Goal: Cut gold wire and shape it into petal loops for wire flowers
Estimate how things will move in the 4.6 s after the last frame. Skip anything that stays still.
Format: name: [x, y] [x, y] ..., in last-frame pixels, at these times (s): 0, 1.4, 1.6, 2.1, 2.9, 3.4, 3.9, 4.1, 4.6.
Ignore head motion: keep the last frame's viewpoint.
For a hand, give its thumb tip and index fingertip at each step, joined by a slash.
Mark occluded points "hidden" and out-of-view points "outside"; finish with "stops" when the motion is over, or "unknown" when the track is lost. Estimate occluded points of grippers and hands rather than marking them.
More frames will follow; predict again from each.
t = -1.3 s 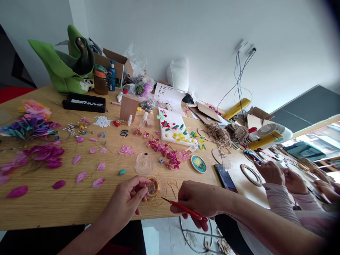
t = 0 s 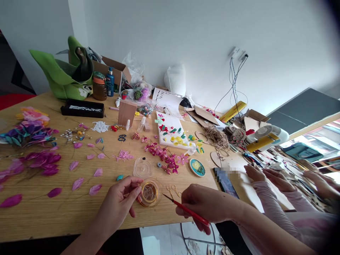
red-handled scissors: [187, 210] [227, 210] [222, 206] [219, 201] [165, 182] [163, 182] [163, 180] [162, 181] [164, 183]
left hand: [143, 187]/[143, 183] [156, 216]/[156, 206] [154, 214]/[153, 203] [142, 200]/[142, 191] [120, 190]/[121, 181] [125, 190]/[126, 183] [127, 188]/[130, 183] [133, 189]/[135, 187] [138, 188]/[141, 189]
right hand: [175, 209]/[194, 222] [212, 206]/[219, 208] [209, 205]/[216, 206] [215, 202]/[219, 206] [162, 185]/[166, 185] [158, 184]/[163, 184] stops

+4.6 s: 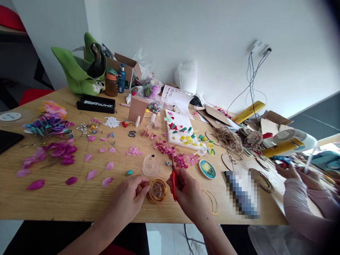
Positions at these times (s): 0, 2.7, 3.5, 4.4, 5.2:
red-handled scissors: [174, 182] [199, 219] [188, 216] [184, 210] [179, 215]
left hand: [148, 185]/[151, 186] [155, 187]/[144, 191] [159, 184]/[147, 189] [157, 185]/[148, 190] [155, 188]/[146, 196]
right hand: [171, 182]/[173, 183] [190, 215]/[194, 249] [173, 211]/[171, 234] [173, 201]/[167, 236] [169, 201]/[159, 243]

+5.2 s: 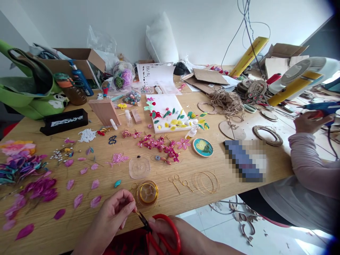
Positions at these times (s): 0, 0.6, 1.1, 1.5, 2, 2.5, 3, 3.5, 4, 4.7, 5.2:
red-handled scissors: [157, 231] [156, 229] [157, 229] [158, 229] [158, 228] [160, 240] [229, 178] [225, 175] stops
cut length of gold wire: [136, 212] [136, 210] [136, 210] [137, 208] [137, 208] [137, 209] [137, 211] [137, 213] [160, 189] [187, 162] [187, 162]
left hand: [137, 199]/[133, 206] [137, 199]/[133, 207] [136, 199]/[133, 207] [136, 200]/[134, 208] [137, 204]/[134, 211] [130, 194]/[126, 200] [132, 207]/[128, 209] [135, 209]/[132, 217] [142, 210]/[143, 201] [123, 206]/[125, 201] [116, 211]/[118, 206]
right hand: [150, 213]/[148, 254] [149, 211]/[150, 254] [148, 210]/[151, 253] [150, 213]/[151, 254] [148, 220]/[155, 252] [150, 248]/outside [229, 177]/[231, 184] [210, 182]/[210, 181] [171, 199]/[171, 205] [181, 177]/[182, 173] [147, 209]/[146, 175]

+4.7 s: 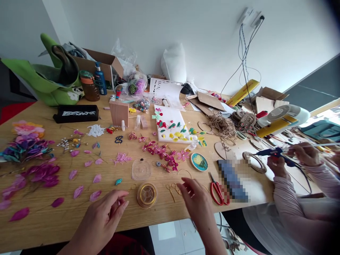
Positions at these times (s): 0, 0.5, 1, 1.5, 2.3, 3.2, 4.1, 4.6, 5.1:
spool of gold wire: [147, 195] [146, 194] [146, 194] [151, 195] [143, 168] stops
left hand: [126, 202]/[128, 197] [119, 205]/[121, 201] [111, 208]/[115, 205] [109, 207]/[113, 208] [103, 205]/[107, 204] [130, 179]/[137, 167] [121, 170]/[124, 158] [115, 173]/[113, 160] [84, 189]/[80, 174]
right hand: [179, 183]/[180, 181] [143, 211]/[149, 176] [146, 201]/[146, 179] [149, 203]/[150, 181] [140, 174]/[142, 157] [139, 173]/[140, 157] [147, 180]/[145, 172] [185, 187]/[184, 183] [180, 174]/[185, 165]

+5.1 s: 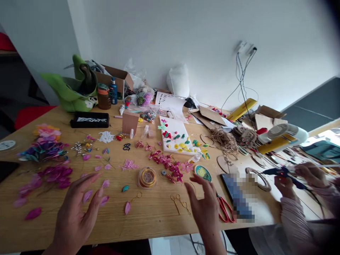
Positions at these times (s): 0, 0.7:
left hand: [99, 191]/[97, 177] [66, 203]/[67, 187]
right hand: [186, 184]/[191, 176] [151, 187]/[141, 164]

